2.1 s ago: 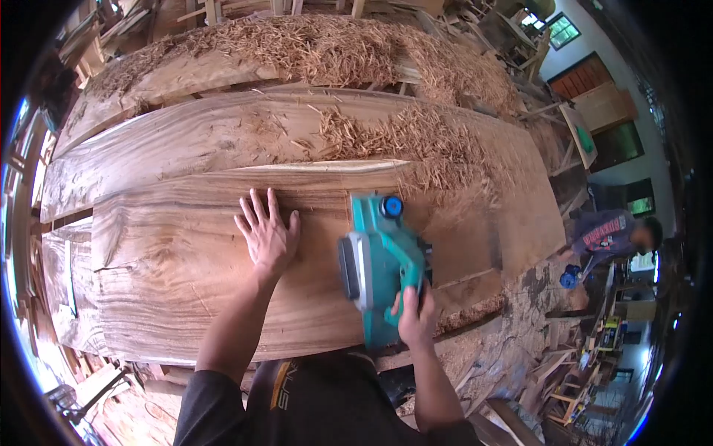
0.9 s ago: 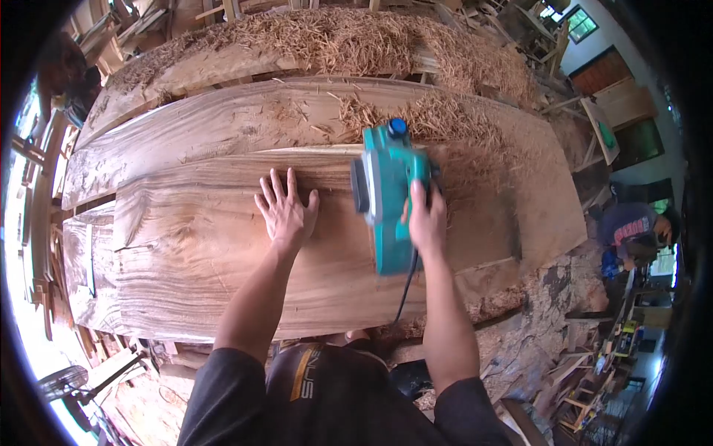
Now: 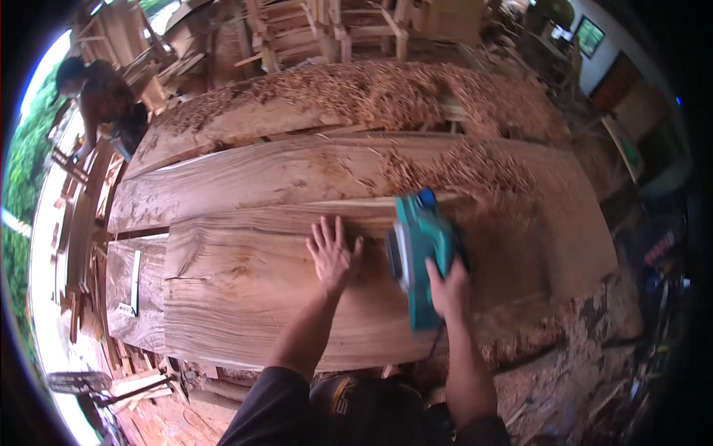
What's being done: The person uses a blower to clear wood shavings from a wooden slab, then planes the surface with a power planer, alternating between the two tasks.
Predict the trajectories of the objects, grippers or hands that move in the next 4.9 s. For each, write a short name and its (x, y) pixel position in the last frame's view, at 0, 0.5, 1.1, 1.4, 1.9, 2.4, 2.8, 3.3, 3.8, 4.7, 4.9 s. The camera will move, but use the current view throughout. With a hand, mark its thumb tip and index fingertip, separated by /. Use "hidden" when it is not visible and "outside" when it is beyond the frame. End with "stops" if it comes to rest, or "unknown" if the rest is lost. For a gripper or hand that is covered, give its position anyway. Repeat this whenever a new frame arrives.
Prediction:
teal electric power planer: (424, 254) (431, 345) (430, 253) (431, 352) (424, 284) (430, 292) (429, 332) (432, 307) (437, 306) (427, 337) (428, 325)
left hand: (360, 240)/(335, 218) (358, 238)/(336, 216) (359, 239)/(337, 218) (358, 238)/(336, 216) (358, 239)/(336, 218) (355, 238)/(337, 217) (355, 239)/(337, 219) (354, 237)/(337, 218) (377, 247)/(370, 219) (432, 287)/(428, 276) (490, 226)/(501, 203)
right hand: (430, 264)/(441, 255) (441, 378)/(451, 357) (442, 257)/(442, 250) (442, 387)/(448, 367) (439, 303)/(440, 291) (439, 315)/(444, 300) (439, 368)/(445, 352) (433, 323)/(441, 306) (400, 344)/(416, 318) (377, 357)/(388, 341) (383, 356)/(390, 345)

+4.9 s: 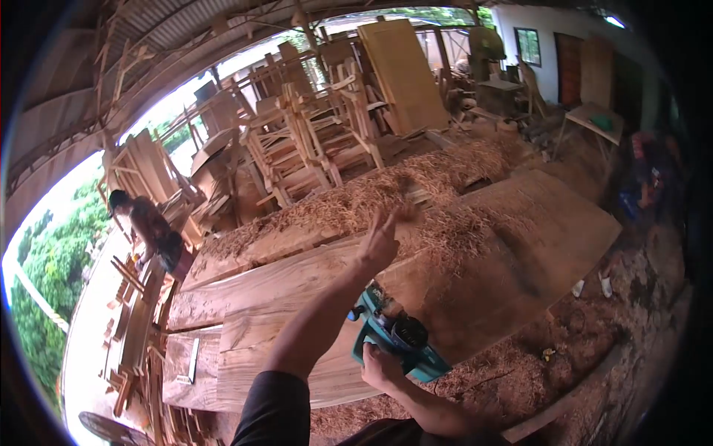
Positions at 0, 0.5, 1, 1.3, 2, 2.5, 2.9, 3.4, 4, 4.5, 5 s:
teal electric power planer: (396, 336) (400, 338) (421, 370) (405, 342) (403, 348) (393, 319) (380, 287) (398, 342) (381, 293) (399, 335) (378, 282)
left hand: (398, 252)/(401, 236) (406, 275)/(401, 249) (352, 303)/(339, 296) (344, 304)/(328, 297) stops
right hand: (367, 363)/(369, 354) (369, 357)/(375, 345) (422, 379)/(433, 369) (405, 351)/(413, 348) (411, 364)/(415, 356) (396, 323)/(405, 321) (381, 268)/(382, 282) (405, 355)/(405, 360) (380, 279)/(384, 291) (403, 350)/(405, 353) (374, 267)/(380, 278)

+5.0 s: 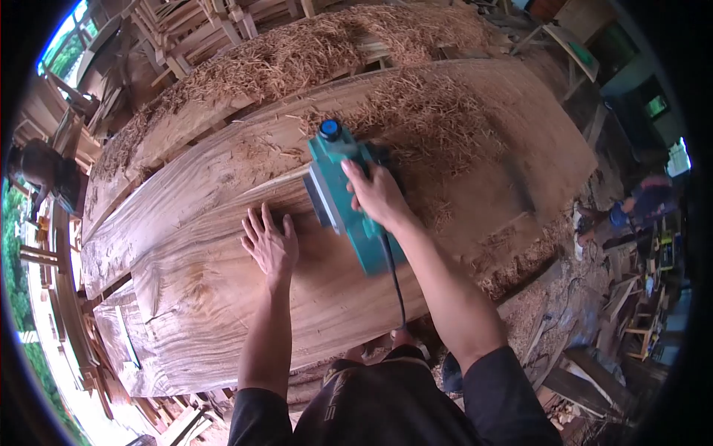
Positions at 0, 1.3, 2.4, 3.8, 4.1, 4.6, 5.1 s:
teal electric power planer: (351, 193) (380, 246) (381, 251) (406, 308) (385, 259) (374, 238) (410, 307)
left hand: (286, 218)/(261, 204) (287, 218)/(262, 204) (262, 215)/(237, 201) (262, 214)/(237, 200) (263, 214)/(237, 200) (263, 215)/(237, 201) (270, 292)/(253, 281)
right hand: (346, 167)/(350, 183) (388, 241)/(382, 253) (389, 251)/(382, 255) (422, 328)/(412, 328) (397, 253)/(389, 266) (382, 222)/(377, 238) (403, 347)/(410, 333)

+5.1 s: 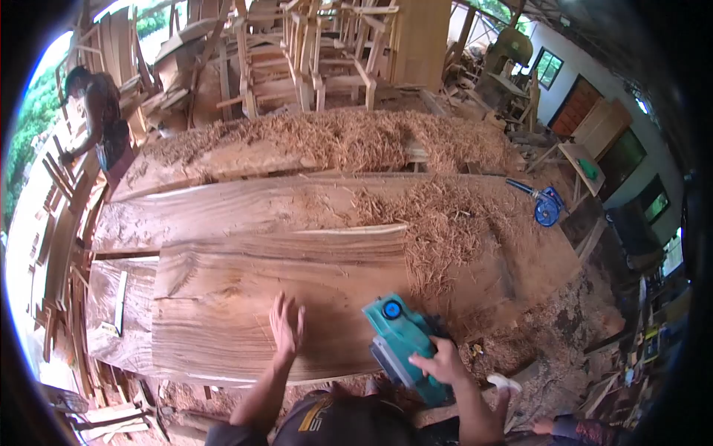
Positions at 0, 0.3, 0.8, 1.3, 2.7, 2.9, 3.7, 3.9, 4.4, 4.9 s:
teal electric power planer: (409, 348) (369, 291) stops
blue handheld blower with black nozzle: (546, 206) (546, 206) (546, 206) (546, 206) hidden hidden (571, 249) (586, 285) (577, 313) (602, 281)
left hand: (302, 310)/(290, 298) (299, 345)/(284, 331) (309, 344)/(291, 330) (313, 360)/(289, 376) unknown
right hand: (409, 358)/(414, 353) (371, 295)/(374, 289) (434, 315)/(445, 296) (528, 248)/(532, 242) unknown

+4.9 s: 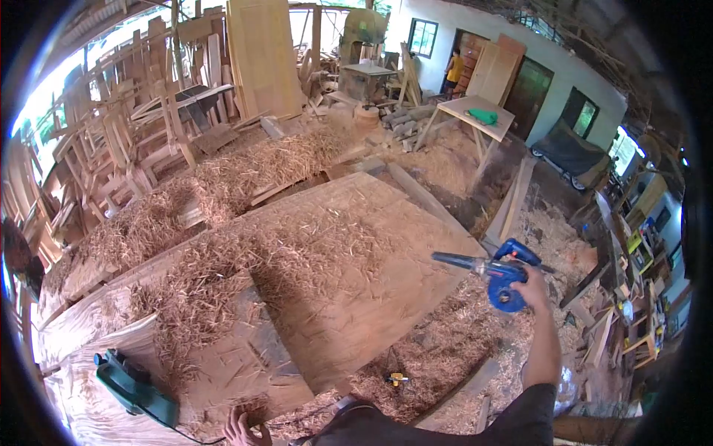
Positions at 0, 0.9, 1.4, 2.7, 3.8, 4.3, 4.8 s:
blue handheld blower with black nozzle: (508, 278) (491, 358) (423, 442) outside outside hidden hidden
left hand: (258, 424)/(243, 413) (283, 421)/(280, 413) outside outside outside outside unknown
right hand: (513, 287)/(521, 265) (490, 353)/(501, 350) (449, 443)/(452, 418) outside (189, 433)/(180, 421) (197, 437)/(182, 422) (201, 439)/(189, 429)

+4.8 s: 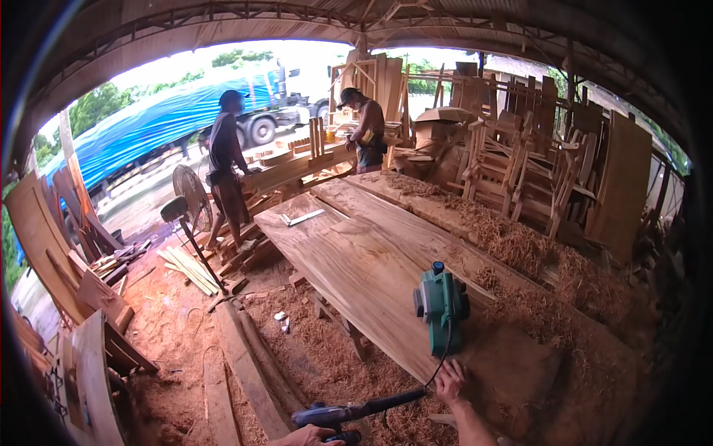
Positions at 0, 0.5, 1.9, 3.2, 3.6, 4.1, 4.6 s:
blue handheld blower with black nozzle: (325, 420) (334, 421) outside (404, 438) (403, 437) (406, 438) (425, 434)
left hand: (344, 443)/(336, 444) (351, 440)/(345, 442) outside outside outside outside outside
right hand: (436, 379)/(439, 367) (456, 390)/(466, 374) (473, 376)/(481, 360) (477, 372)/(483, 362) (478, 371)/(484, 362) (478, 371)/(483, 362) (496, 385)/(504, 373)

